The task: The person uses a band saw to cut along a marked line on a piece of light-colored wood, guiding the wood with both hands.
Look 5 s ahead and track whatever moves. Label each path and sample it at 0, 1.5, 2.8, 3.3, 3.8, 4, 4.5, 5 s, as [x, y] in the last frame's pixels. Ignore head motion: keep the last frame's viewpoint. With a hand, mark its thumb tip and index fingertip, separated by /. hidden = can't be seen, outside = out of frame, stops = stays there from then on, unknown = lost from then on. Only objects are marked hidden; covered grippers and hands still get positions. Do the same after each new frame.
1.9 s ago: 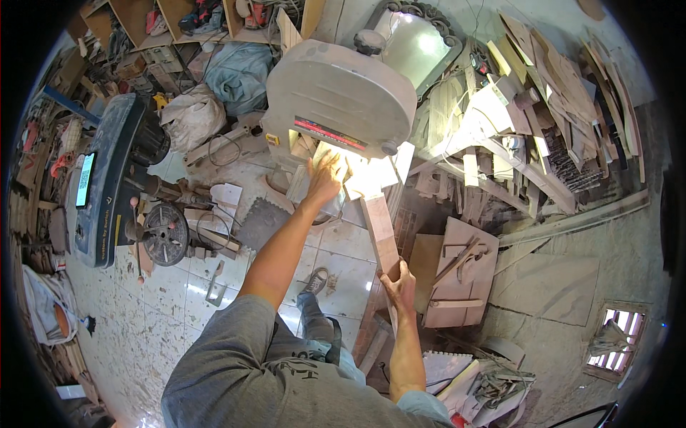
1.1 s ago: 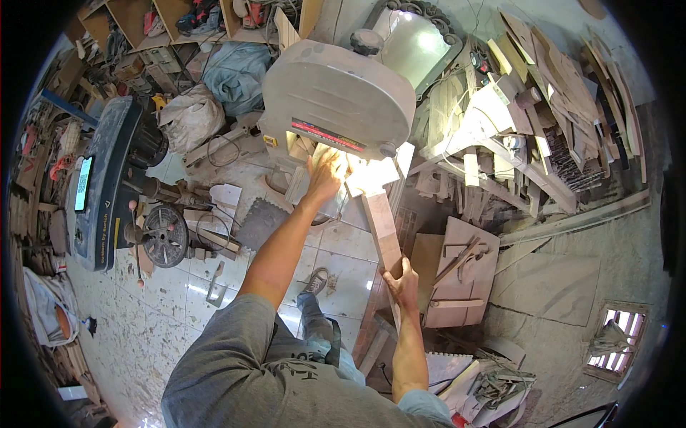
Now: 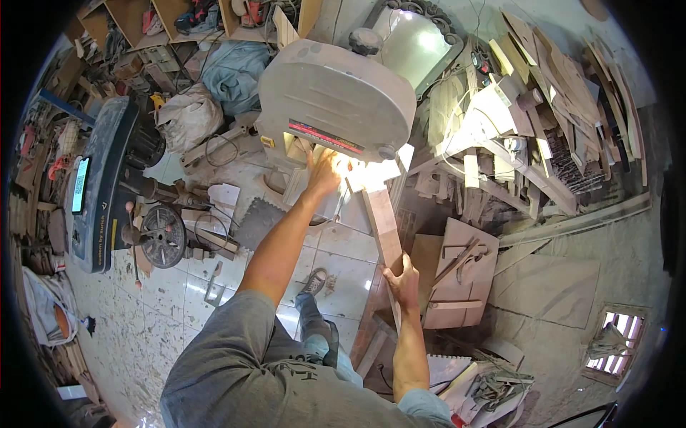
light wooden guitar neck blank: [386, 229] [387, 221] [389, 215] stops
left hand: [342, 166]/[346, 165] [343, 161]/[345, 141] [347, 151]/[344, 133] stops
right hand: [382, 267]/[404, 252] [383, 259]/[407, 246] [385, 254]/[408, 242] stops

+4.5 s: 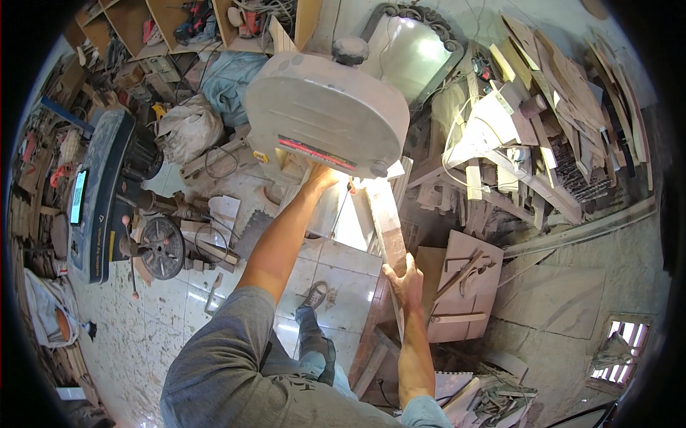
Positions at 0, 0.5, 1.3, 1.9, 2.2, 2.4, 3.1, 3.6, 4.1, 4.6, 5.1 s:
light wooden guitar neck blank: [390, 228] [391, 227] [391, 226] [394, 226] [393, 225] [394, 225] [394, 224] [394, 223] [407, 224] [411, 267] [382, 301]
left hand: [349, 163]/[344, 143] [350, 165]/[345, 143] [349, 164]/[343, 140] [349, 166]/[344, 142] [348, 165]/[344, 141] [348, 167]/[345, 143] [346, 165]/[343, 142] [343, 158]/[340, 143] [328, 157]/[325, 150] [284, 219]/[288, 211] [356, 266]/[358, 260]

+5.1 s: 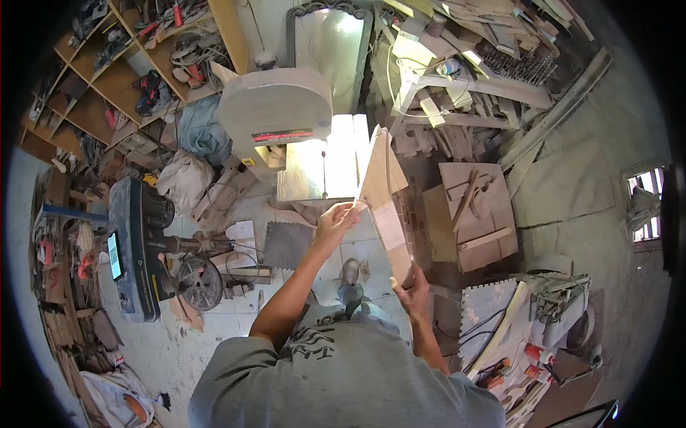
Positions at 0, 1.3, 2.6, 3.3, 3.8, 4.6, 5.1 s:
light wooden guitar neck blank: [390, 232] [334, 262] [342, 243] stops
left hand: [352, 208]/[355, 205] [307, 215]/[308, 217] [316, 190]/[310, 175] [317, 189]/[312, 175] [317, 186]/[313, 176] stops
right hand: [392, 281]/[410, 262] [346, 320]/[366, 302] [361, 301]/[379, 280] [356, 303]/[375, 283] stops

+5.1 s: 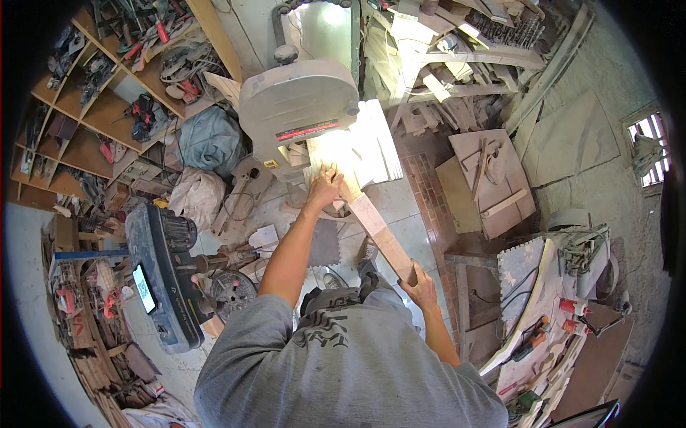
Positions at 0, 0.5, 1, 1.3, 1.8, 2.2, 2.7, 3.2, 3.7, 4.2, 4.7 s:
light wooden guitar neck blank: [378, 229] [381, 227] [381, 227] [381, 226] [385, 226] [386, 225] [387, 228] [392, 226] stops
right hand: [399, 281]/[414, 259] [404, 279]/[418, 257] [407, 278]/[420, 254] [409, 277]/[421, 253] [413, 275]/[425, 250] [417, 272]/[428, 247] [417, 275]/[427, 251] [423, 273]/[432, 248] [423, 273]/[432, 247] [429, 269]/[437, 242] [431, 267]/[438, 240]

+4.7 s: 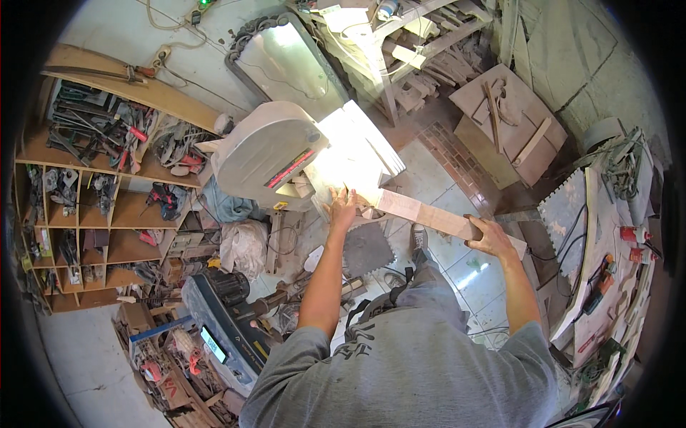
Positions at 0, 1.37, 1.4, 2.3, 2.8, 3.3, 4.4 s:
light wooden guitar neck blank: [419, 213] [412, 217] [412, 217] [404, 219] [400, 220] [400, 220] [397, 215]
left hand: [354, 189]/[344, 186] [348, 188]/[342, 185] [348, 188]/[343, 185] [346, 185]/[341, 180] [343, 184]/[339, 179] [342, 182]/[340, 179] [341, 179]/[336, 175]
right hand: [469, 246]/[469, 215] [458, 255]/[461, 225] [458, 255]/[460, 226] [448, 261]/[454, 233] [441, 265]/[449, 238] [438, 264]/[448, 238] [440, 258]/[447, 231]

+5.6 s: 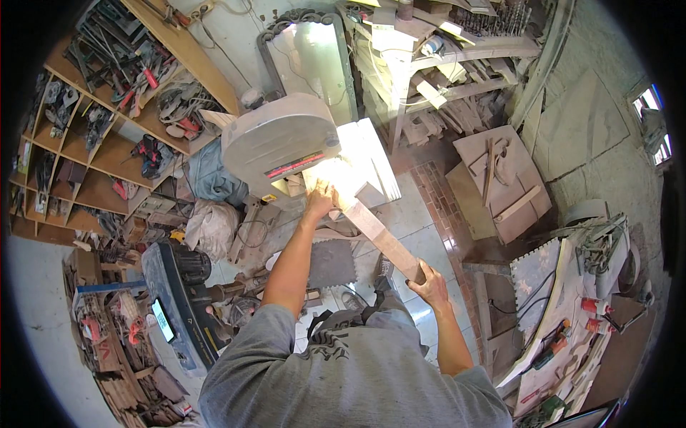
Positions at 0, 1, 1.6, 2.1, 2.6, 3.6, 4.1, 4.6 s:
light wooden guitar neck blank: [377, 235] [371, 231] [375, 227] [373, 227] [372, 225] [369, 222] stops
left hand: [332, 191]/[332, 185] [326, 189]/[326, 181] [336, 189]/[334, 180] [335, 185]/[329, 175] stops
right hand: [409, 283]/[421, 259] [402, 280]/[414, 254] [401, 278]/[414, 253] [399, 277]/[413, 252] [398, 275]/[412, 250] [393, 274]/[408, 249] [392, 276]/[407, 253] [388, 275]/[403, 252]

